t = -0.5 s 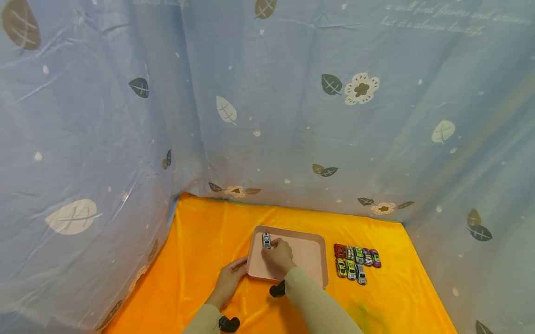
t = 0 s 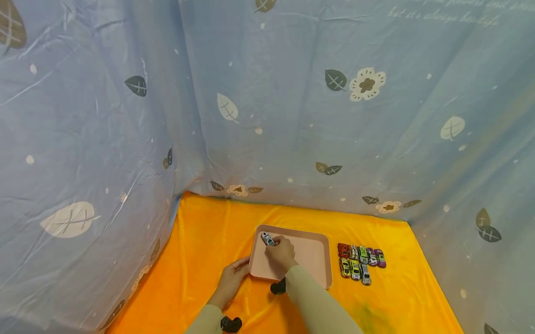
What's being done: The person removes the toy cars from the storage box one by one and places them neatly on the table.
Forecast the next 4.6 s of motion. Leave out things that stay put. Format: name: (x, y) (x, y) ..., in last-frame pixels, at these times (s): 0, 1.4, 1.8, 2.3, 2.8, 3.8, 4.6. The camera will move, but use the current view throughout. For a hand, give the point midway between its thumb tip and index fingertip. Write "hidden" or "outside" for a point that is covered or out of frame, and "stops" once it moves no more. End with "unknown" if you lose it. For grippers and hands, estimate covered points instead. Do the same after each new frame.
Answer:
white toy car with black markings: (268, 239) (331, 249) (354, 257) (374, 265) (379, 270) (374, 272) (373, 274)
right hand: (270, 247) (335, 258) (358, 265) (378, 274) (384, 281) stops

